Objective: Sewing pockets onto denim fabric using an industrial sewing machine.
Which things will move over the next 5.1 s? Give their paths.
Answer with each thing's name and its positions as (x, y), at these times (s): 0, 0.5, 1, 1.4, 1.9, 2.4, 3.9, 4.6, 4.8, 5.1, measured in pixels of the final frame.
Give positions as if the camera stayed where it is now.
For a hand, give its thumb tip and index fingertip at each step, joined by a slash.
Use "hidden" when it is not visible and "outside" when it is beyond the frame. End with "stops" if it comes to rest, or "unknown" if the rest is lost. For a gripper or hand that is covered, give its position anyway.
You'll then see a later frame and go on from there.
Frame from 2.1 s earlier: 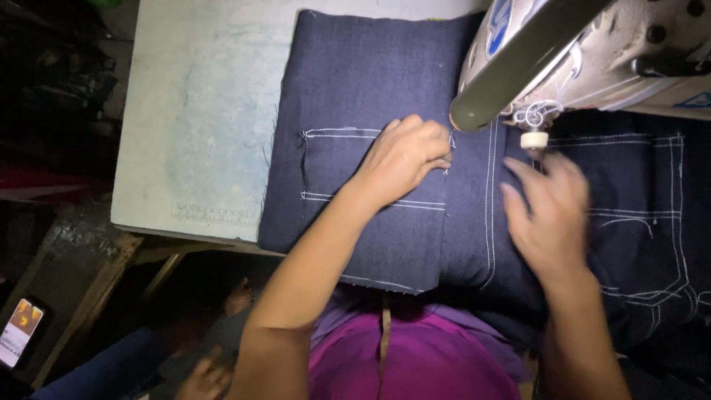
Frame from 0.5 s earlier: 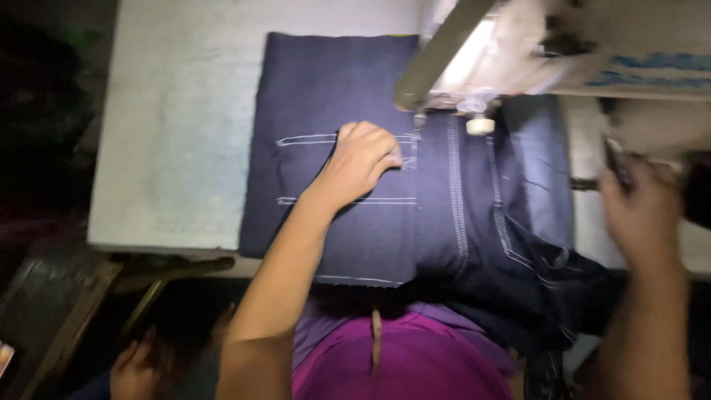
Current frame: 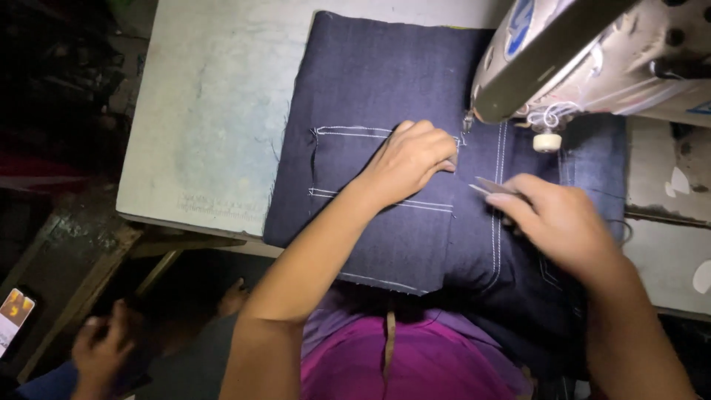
large metal scissors: (544, 207) (523, 193) (527, 182) (522, 175) (515, 165) (533, 186) (531, 194) (532, 188) (539, 175) (542, 176)
left hand: (454, 163)/(444, 166) (455, 149)/(439, 150) (456, 143)/(444, 138) (457, 147)/(452, 142) (443, 139)/(448, 139) (446, 154)/(447, 138) (447, 161)/(448, 148) (454, 148)/(444, 153) (455, 153)/(444, 146) (453, 159)/(442, 146)
right hand: (494, 199)/(503, 210) (465, 185)/(486, 198) (481, 158)/(490, 179) (507, 152)/(504, 174) (460, 148)/(484, 162) (470, 177)/(497, 183) (464, 191)/(493, 193) (466, 166)/(488, 173) (474, 155)/(491, 152) (470, 157)/(489, 153)

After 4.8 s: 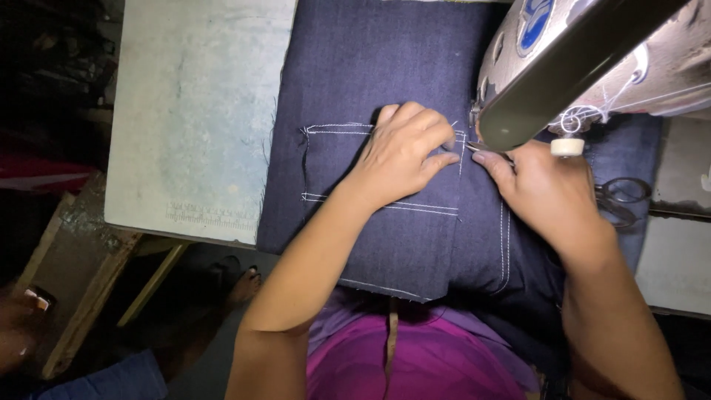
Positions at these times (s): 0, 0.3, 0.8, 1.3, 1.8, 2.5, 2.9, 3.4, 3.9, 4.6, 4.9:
large metal scissors: (555, 178) (558, 178) (550, 168) (559, 173) (550, 205) (673, 199) (681, 238) stops
left hand: (459, 159)/(447, 150) (457, 163)/(445, 150) (458, 163)/(449, 146) (453, 140)/(458, 142) (430, 126)/(441, 125) (463, 353)/(469, 322) (469, 250)/(490, 231) (670, 163)/outside (593, 235)/(586, 218) (638, 132)/(611, 88) (559, 212)/(538, 218)
right hand: (481, 157)/(501, 152) (477, 159)/(498, 152) (487, 141)/(506, 124) (498, 143)/(495, 133) (479, 185)/(507, 198) (708, 173)/outside (567, 250)/(564, 236) (533, 259)/(531, 251) (531, 259)/(528, 251) (527, 263)/(523, 250) (529, 260)/(524, 246)

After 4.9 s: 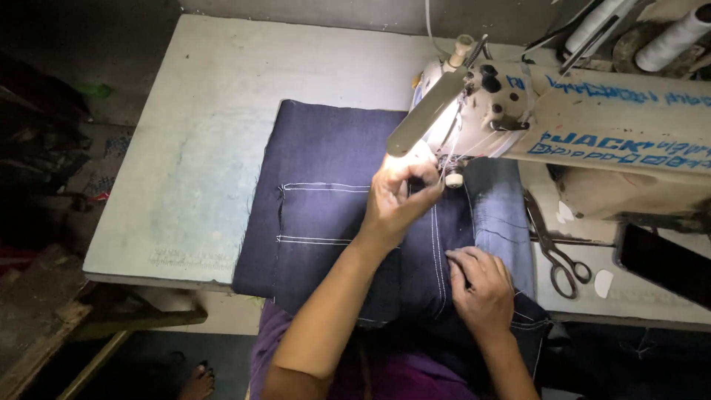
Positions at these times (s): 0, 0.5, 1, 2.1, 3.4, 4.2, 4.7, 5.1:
large metal scissors: (551, 247) (551, 247) (551, 247) (551, 247) (539, 222) (474, 233) (566, 230) (557, 227)
left hand: (442, 186)/(434, 192) (419, 186)/(415, 194) (409, 316)/(418, 301) (387, 164)/(386, 164) (392, 214)/(392, 212) (401, 203)/(397, 207) (400, 176)/(402, 178) (399, 173)/(398, 174)
right hand: (455, 264)/(449, 253) (454, 258)/(449, 251) (447, 193)/(430, 182) (422, 170)/(430, 163) (530, 224)/(541, 215) (430, 211)/(441, 218) (508, 181)/(520, 187) (429, 163)/(434, 151)

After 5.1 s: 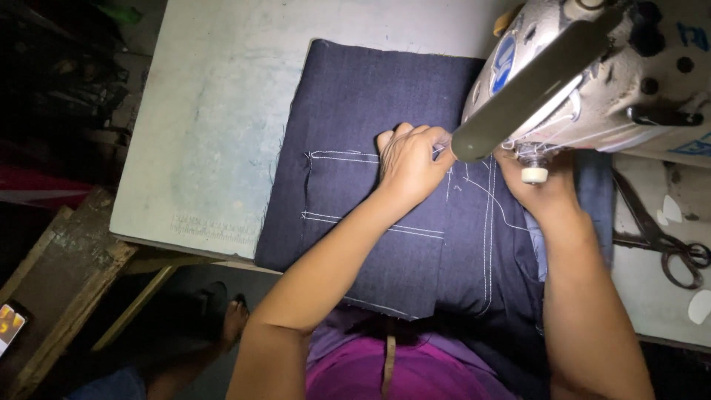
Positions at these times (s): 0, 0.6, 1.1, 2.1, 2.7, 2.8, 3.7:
left hand: (451, 150)/(449, 150) (452, 149)/(453, 147) (450, 151)/(448, 150) (453, 145)/(453, 147) (435, 131)/(445, 131) (429, 129)/(442, 127) (427, 160)/(444, 160)
right hand: (493, 142)/(503, 124) (492, 142)/(501, 130) (490, 149)/(498, 142) (468, 158)/(478, 157) (499, 153)/(495, 145) (523, 165)/(525, 156) (495, 162)/(507, 142)

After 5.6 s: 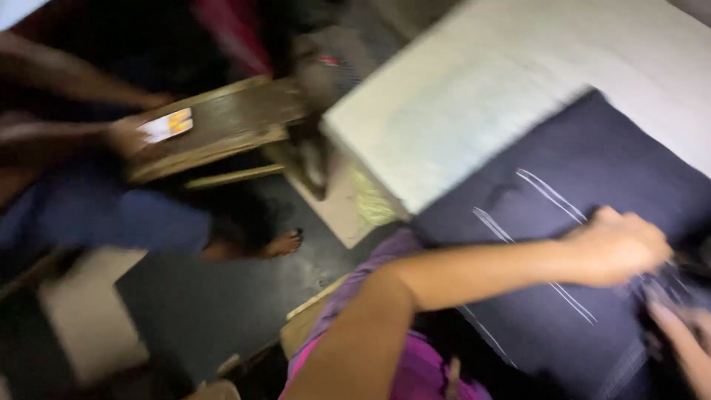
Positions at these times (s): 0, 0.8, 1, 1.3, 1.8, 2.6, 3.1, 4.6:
left hand: (642, 262)/(650, 269) (636, 240)/(655, 250) (629, 215)/(669, 207) (659, 255)/(676, 256) (640, 299)/(632, 291) (646, 306)/(638, 291) (614, 301)/(615, 303) (642, 316)/(635, 298)
right hand: (657, 309)/(655, 330) (668, 286)/(678, 328) outside outside (652, 321)/(679, 344) (659, 327)/(676, 345) outside outside

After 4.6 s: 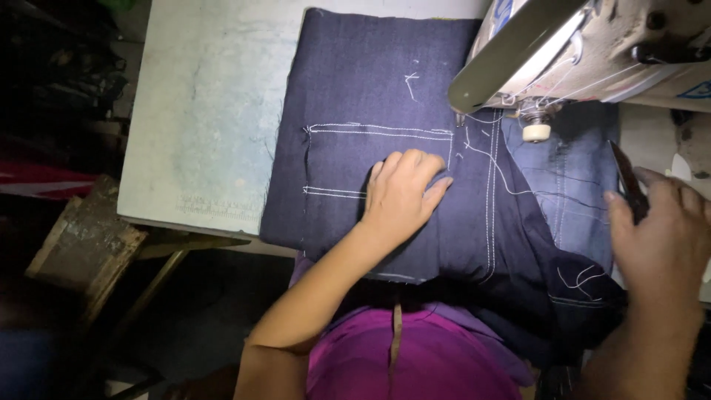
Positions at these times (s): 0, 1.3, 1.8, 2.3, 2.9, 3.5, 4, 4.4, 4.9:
dark denim garment with pockets: (447, 174) (456, 151) (452, 150) (455, 153) (453, 156) (459, 158) (456, 156) stops
left hand: (449, 185)/(437, 173) (442, 154)/(452, 125) (441, 154)/(445, 127) (434, 162)/(450, 145) (376, 185)/(404, 190) (399, 179)/(412, 148) (436, 177)/(452, 150) (439, 185)/(441, 178) (437, 192)/(451, 168)
right hand: (611, 196)/(635, 170) (563, 179)/(556, 156) unknown

